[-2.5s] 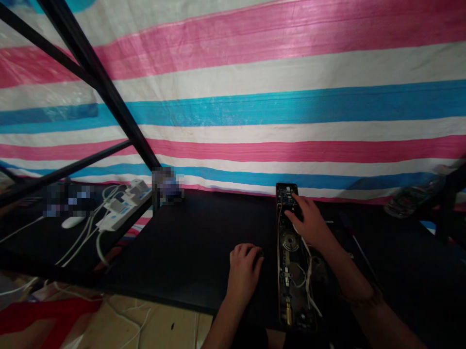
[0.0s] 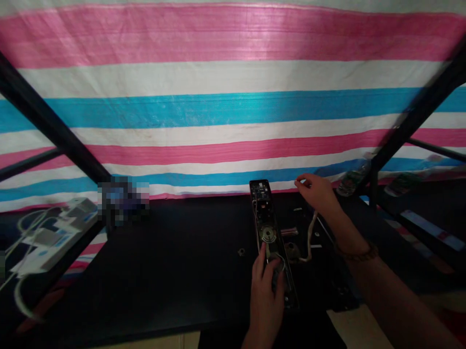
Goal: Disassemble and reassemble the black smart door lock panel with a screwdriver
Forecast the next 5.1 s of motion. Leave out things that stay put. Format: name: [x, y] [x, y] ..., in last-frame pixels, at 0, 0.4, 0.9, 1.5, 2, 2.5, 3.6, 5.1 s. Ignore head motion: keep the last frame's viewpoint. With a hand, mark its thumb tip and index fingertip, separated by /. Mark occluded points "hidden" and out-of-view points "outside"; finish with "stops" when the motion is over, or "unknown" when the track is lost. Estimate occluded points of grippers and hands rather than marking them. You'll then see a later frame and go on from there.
white cable harness: [310, 233] [304, 237] [293, 223] stops
thin white wire: [256, 217] [256, 217] [256, 217] [255, 222] [256, 222] [251, 234] [252, 227] [252, 226]
left hand: [276, 273]/[282, 262] [270, 269]/[270, 256] [270, 270]/[271, 256] [272, 272]/[272, 256] [272, 273]/[272, 257] [271, 273]/[263, 251] [262, 249]/[256, 237] [266, 250]/[256, 236]
right hand: [295, 181]/[294, 182] [286, 197]/[285, 195] [260, 219]/[257, 220] [256, 201]/[252, 200] [256, 198]/[252, 199] [256, 225]/[246, 210] [265, 226]/[257, 222] [266, 225]/[259, 225]

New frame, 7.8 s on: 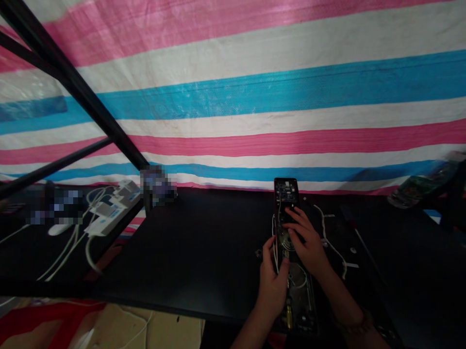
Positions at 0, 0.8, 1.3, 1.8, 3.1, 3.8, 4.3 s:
right hand: [291, 230]/[282, 229] [291, 230]/[282, 229] [291, 230]/[282, 229] [291, 230]/[282, 229] [291, 230]/[282, 228] [286, 222]/[285, 220] [282, 217]/[279, 218]

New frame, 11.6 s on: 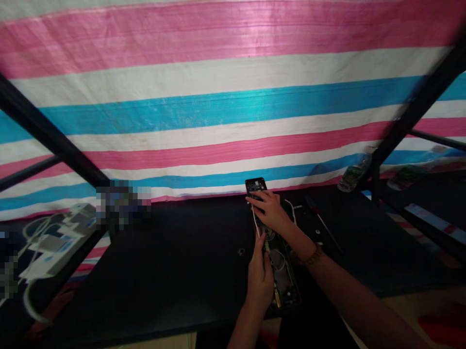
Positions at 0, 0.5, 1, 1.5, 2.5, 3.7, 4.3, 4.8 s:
small metal ring: [241, 252] [241, 252] [241, 252] [241, 252] [241, 252] [241, 252] [245, 246] [270, 230]
left hand: [266, 251]/[265, 233] [270, 253]/[260, 232] [270, 253]/[259, 232] [270, 252]/[258, 232] [259, 248]/[251, 232] [261, 250]/[264, 241] [244, 248]/[245, 244] [271, 230]/[272, 226]
right hand: [254, 207]/[245, 200] [255, 200]/[248, 199] [253, 197]/[249, 199] [252, 198]/[249, 200] [252, 199]/[249, 202] [292, 229]/[285, 222] [293, 246]/[286, 239] [290, 248]/[280, 239]

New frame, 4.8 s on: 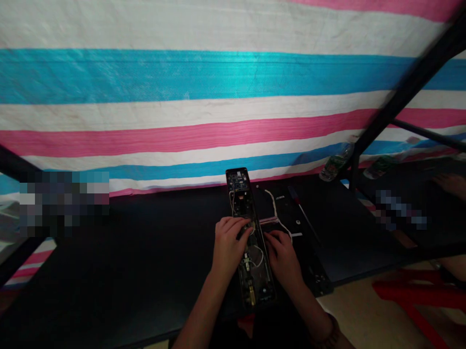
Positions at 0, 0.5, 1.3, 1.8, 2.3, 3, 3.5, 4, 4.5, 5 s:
white cable harness: [280, 222] [280, 222] [280, 222] [280, 222] [280, 222] [280, 222] [284, 222] [286, 215] [287, 206] [290, 206]
brass cover plate: [270, 242] [271, 241] [250, 236] [244, 233] stops
left hand: [251, 226]/[252, 222] [248, 227]/[249, 222] [239, 237]/[234, 226] [237, 238]/[232, 226] [244, 235]/[232, 220] [251, 237]/[232, 219] [253, 238]/[233, 219] [242, 236]/[233, 222] [242, 238]/[233, 223] [244, 240]/[233, 223]
right hand: [270, 243]/[261, 233] [272, 240]/[264, 231] [258, 228]/[253, 217] [247, 229]/[242, 222] [255, 237]/[257, 220] [264, 198]/[266, 192] [263, 185]/[256, 178] [249, 187]/[249, 190] [245, 191]/[246, 192] [246, 192]/[247, 194]

